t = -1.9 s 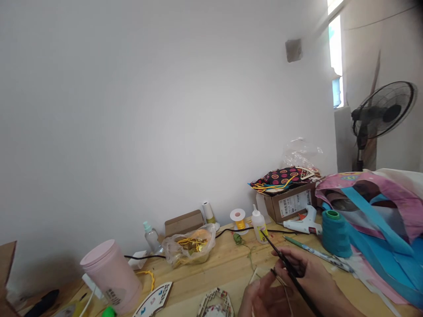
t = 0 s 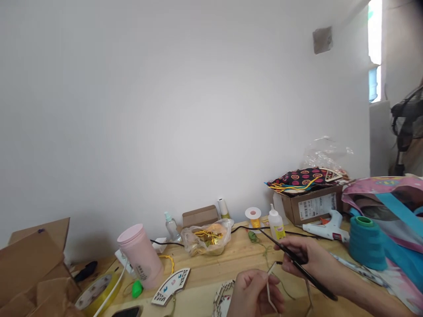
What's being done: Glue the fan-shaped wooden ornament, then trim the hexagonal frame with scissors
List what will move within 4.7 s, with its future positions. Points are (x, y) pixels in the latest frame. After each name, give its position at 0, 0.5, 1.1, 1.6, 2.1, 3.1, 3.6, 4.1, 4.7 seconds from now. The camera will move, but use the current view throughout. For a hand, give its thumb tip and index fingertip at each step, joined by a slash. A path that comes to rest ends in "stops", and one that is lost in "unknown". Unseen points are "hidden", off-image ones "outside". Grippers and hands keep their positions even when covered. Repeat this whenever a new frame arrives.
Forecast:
black-handled scissors: (294, 259) (295, 252) (279, 269) (288, 266) (288, 272) (286, 267) (288, 265) (290, 261) (283, 269)
thin polygonal wooden frame: (288, 289) (271, 276) (253, 257) (236, 256) (263, 269) (272, 290) (283, 293) (280, 282) (271, 274)
left hand: (267, 268)/(276, 280) (258, 261)/(261, 260) (243, 258)/(244, 252) (237, 260)/(236, 256) (258, 258)/(262, 262) (273, 270)/(281, 277) (273, 271)/(283, 295) (266, 264)/(274, 274) (264, 264)/(272, 262)
right hand: (282, 270)/(275, 262) (281, 253)/(276, 239) (275, 281)/(272, 267) (287, 268)/(283, 261) (281, 278)/(276, 267) (284, 272)/(277, 264) (283, 270)/(274, 258) (288, 267)/(279, 252) (291, 282)/(279, 267)

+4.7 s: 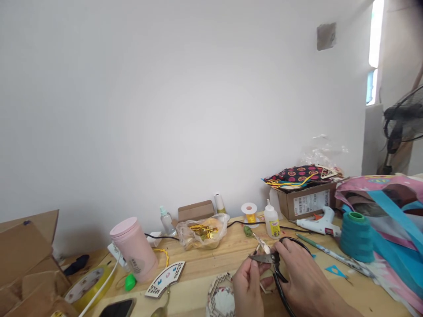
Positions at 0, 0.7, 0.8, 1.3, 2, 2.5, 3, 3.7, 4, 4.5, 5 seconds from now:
black-handled scissors: (276, 262) (278, 259) (276, 260) (276, 261) (279, 254) (280, 269) (282, 259) (287, 255) (285, 255) (286, 260) (276, 256)
thin polygonal wooden frame: (266, 266) (264, 266) (264, 267) (264, 268) (265, 271) (260, 286) (262, 268) (260, 263) (258, 261) (257, 257) (238, 255)
left hand: (260, 256)/(267, 254) (254, 254)/(259, 252) (255, 255)/(260, 253) (255, 253)/(261, 255) (260, 253)/(265, 263) (267, 262)/(262, 257) (268, 267)/(262, 245) (282, 273)/(287, 268) (281, 274)/(280, 271) (274, 265)/(276, 275) (254, 254)/(259, 266)
right hand: (284, 273)/(273, 259) (287, 272)/(277, 262) (286, 273)/(276, 261) (286, 272)/(276, 262) (278, 263)/(267, 247) (274, 276)/(263, 266) (269, 257)/(267, 246) (271, 254)/(269, 241) (269, 257)/(268, 244) (270, 254)/(267, 245) (274, 266)/(270, 255)

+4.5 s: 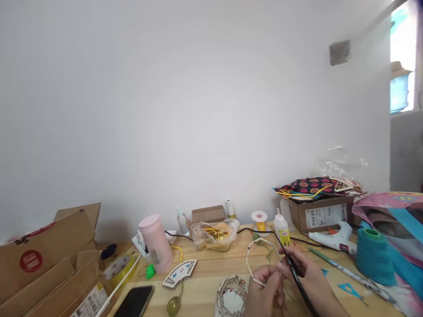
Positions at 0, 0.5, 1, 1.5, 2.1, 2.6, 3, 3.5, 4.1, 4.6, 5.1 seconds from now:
black-handled scissors: (293, 268) (283, 264) (284, 272) (296, 272) (292, 273) (294, 279) (294, 277) (293, 273) (293, 278) (295, 277) (293, 272)
thin polygonal wooden frame: (264, 262) (246, 257) (250, 265) (255, 268) (256, 268) (256, 269) (256, 269) (256, 267) (260, 267) (257, 268) (257, 268)
left hand: (279, 269)/(282, 280) (261, 257)/(266, 270) (271, 268)/(272, 279) (275, 272)/(278, 280) (278, 271)/(280, 279) unknown
right hand: (277, 260)/(275, 251) (281, 273)/(278, 262) (288, 283)/(281, 274) (303, 283)/(291, 273) (302, 286)/(289, 275) (305, 289)/(290, 278) (303, 290)/(290, 277) (302, 286)/(290, 273) (300, 290)/(288, 280) (303, 288)/(290, 275) (303, 287)/(291, 274)

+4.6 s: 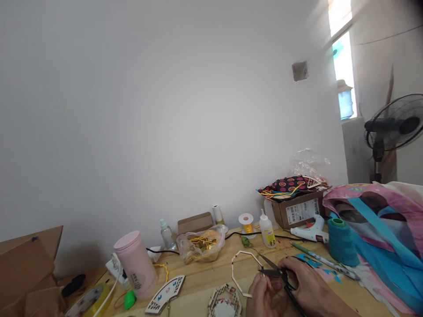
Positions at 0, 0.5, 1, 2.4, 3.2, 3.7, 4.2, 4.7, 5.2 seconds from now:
black-handled scissors: (283, 276) (281, 271) (284, 278) (285, 278) (285, 272) (285, 275) (285, 273) (287, 270) (290, 271)

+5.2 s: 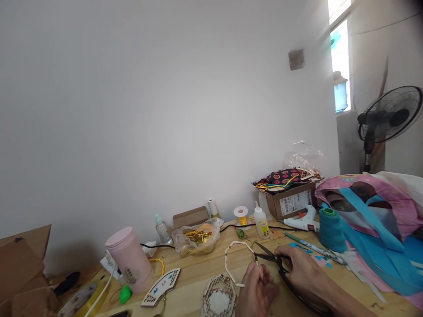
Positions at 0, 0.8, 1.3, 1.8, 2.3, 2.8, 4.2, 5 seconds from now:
black-handled scissors: (282, 260) (288, 262) (287, 260) (282, 268) (280, 267) (281, 269) (276, 257) (273, 267)
thin polygonal wooden frame: (241, 262) (255, 267) (251, 267) (269, 275) (266, 273) (271, 276) (235, 264) hidden
left hand: (258, 262)/(259, 271) (273, 272)/(273, 290) (264, 265)/(268, 283) (266, 275)/(276, 279) (264, 274)/(274, 277) (266, 273)/(276, 281) (251, 258)/(257, 279) unknown

